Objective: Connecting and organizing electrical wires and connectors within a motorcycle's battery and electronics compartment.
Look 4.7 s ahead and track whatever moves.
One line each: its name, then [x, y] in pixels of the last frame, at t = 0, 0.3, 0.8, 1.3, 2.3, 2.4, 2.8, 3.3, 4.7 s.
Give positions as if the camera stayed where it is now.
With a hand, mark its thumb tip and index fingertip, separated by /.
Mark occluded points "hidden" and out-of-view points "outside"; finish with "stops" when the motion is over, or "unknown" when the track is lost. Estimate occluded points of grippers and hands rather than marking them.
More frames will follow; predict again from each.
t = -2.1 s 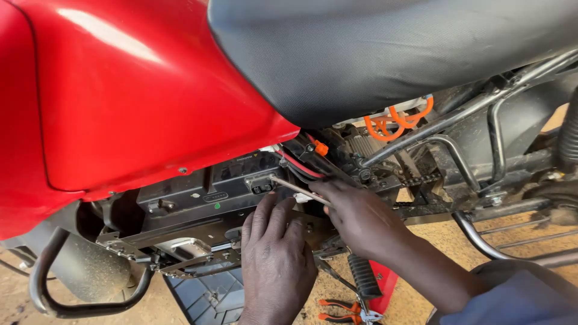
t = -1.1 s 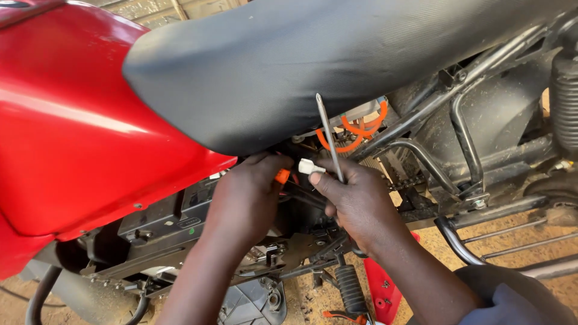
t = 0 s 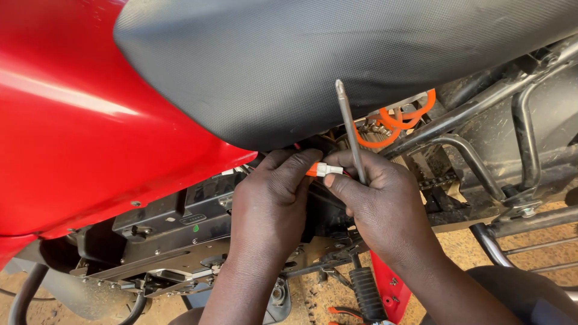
Phillips screwdriver with red and black handle: [361, 173] [364, 172] [346, 180] [366, 174] [344, 182] [341, 183] [359, 176] [356, 174] [357, 166]
white wire connector: [329, 170] [329, 168] [326, 175] [324, 177] [313, 183] [313, 181] [318, 178] [319, 176] [325, 178]
left hand: [307, 176]/[317, 152] [298, 182]/[308, 124] [294, 176]/[303, 155] [288, 181]/[291, 151] [309, 193]/[296, 169] [310, 191]/[296, 161] [308, 181]/[298, 160] [308, 184]/[296, 164] [341, 174]/[295, 167]
right hand: [328, 176]/[323, 166] [334, 175]/[323, 165] [323, 185]/[311, 161] [333, 184]/[322, 196] [317, 185]/[326, 214] [314, 184]/[330, 215] [327, 181]/[328, 207] [325, 177]/[337, 205] [323, 154]/[353, 190]

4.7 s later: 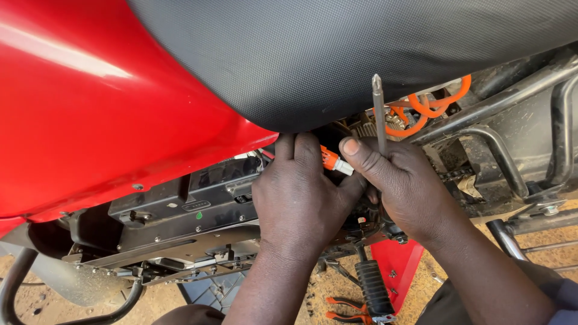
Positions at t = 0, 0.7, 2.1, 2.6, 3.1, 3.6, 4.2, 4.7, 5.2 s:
Phillips screwdriver with red and black handle: [383, 155] [367, 155] [335, 155] [373, 150] [399, 159] [413, 203] [411, 266] [412, 272] [421, 283]
orange wire connector: [329, 158] [324, 167] hidden [331, 142] [323, 155] stops
white wire connector: [344, 167] hidden hidden [346, 144] [339, 163] stops
black metal battery compartment door: [212, 241] [212, 241] [212, 241] [212, 241] [130, 292] outside [230, 294] [230, 271] [227, 230]
left hand: [361, 164]/[312, 154] [348, 163]/[316, 158] [266, 209]/[259, 218] [275, 220]/[262, 221] [279, 218]/[255, 201] [265, 299]/[229, 278] [226, 250]/[222, 234] [232, 247]/[217, 218] [235, 246]/[224, 220]
right hand: [347, 141]/[377, 181] [326, 155]/[348, 181] [314, 146]/[326, 165] [347, 152]/[346, 127] [358, 158]/[356, 157] [390, 213]/[373, 210] [386, 284]/[375, 241] [375, 278]/[367, 231] [381, 282]/[369, 240]

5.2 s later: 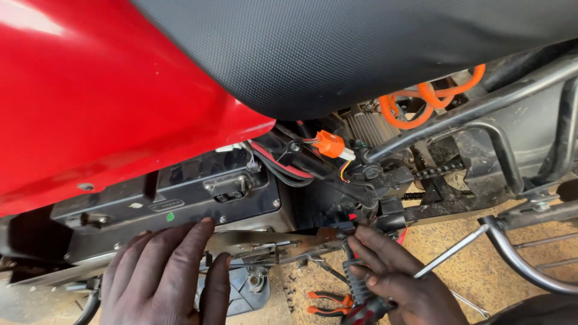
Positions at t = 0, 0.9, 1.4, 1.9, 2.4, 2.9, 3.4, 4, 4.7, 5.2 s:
Phillips screwdriver with red and black handle: [415, 277] [395, 277] [383, 283] [385, 277] [386, 269] [383, 269] [381, 267] [384, 257] [363, 247] [369, 243]
black metal battery compartment door: [226, 242] [230, 235] [229, 237] [226, 232] [229, 228] [228, 225] [229, 223] [192, 235] [193, 233] [185, 236]
left hand: [224, 250]/[210, 220] [224, 239]/[214, 218] [244, 239]/[215, 226] [254, 240]/[213, 226] [268, 242]/[215, 231] [264, 241]/[213, 230] [265, 235]/[215, 224] [181, 287]/[179, 280] [206, 305]/[192, 298] [203, 271]/[182, 268]
right hand: [376, 277]/[361, 233] [367, 267]/[353, 235] [356, 287]/[361, 231] [361, 276]/[358, 231] [359, 267]/[354, 229] [356, 268]/[354, 227] [353, 266]/[351, 225] [358, 238]/[360, 222] [346, 216]/[350, 224] [356, 209]/[358, 216]

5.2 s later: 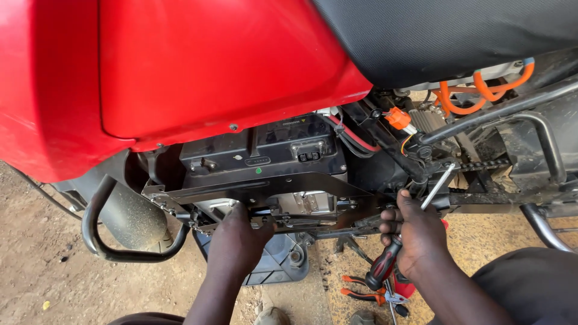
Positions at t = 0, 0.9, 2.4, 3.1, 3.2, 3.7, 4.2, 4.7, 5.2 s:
left hand: [273, 222]/[255, 219] [280, 207]/[263, 214] [286, 221]/[266, 205] [284, 213]/[267, 206] [283, 212]/[266, 209] [284, 211]/[265, 203] [285, 212]/[265, 207] [283, 213]/[261, 201] [284, 217]/[266, 203]

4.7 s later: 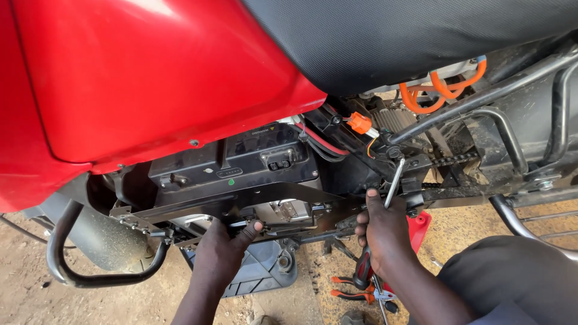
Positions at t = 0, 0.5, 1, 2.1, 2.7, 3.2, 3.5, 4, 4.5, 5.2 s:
left hand: [260, 221]/[239, 210] [261, 225]/[244, 212] [261, 230]/[247, 217] [258, 230]/[242, 224] [259, 228]/[243, 225] [258, 229]/[243, 222] [259, 230]/[242, 221] [260, 224]/[244, 217] [261, 225]/[244, 217] [256, 234]/[239, 223]
right hand: [373, 190]/[373, 200] [372, 189]/[374, 198] [372, 189]/[374, 198] [374, 191]/[373, 198] [373, 189]/[372, 196] [374, 190]/[372, 200] [376, 190]/[362, 208] [375, 191]/[359, 206] [375, 190]/[356, 208] [376, 192]/[360, 217]

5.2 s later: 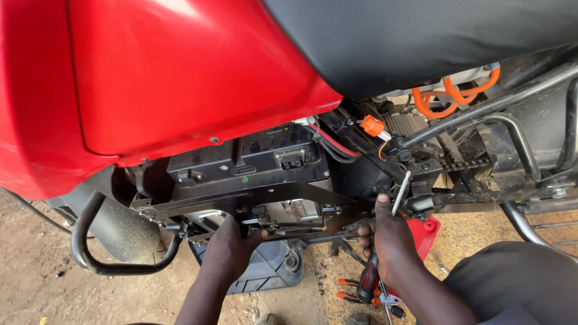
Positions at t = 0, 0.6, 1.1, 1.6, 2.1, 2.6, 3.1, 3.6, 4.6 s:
left hand: [265, 231]/[249, 221] [263, 234]/[249, 226] [265, 232]/[252, 219] [265, 232]/[249, 230] [266, 231]/[249, 227] [265, 231]/[249, 226] [265, 231]/[249, 223] [266, 229]/[248, 223] [335, 220]/[319, 226]

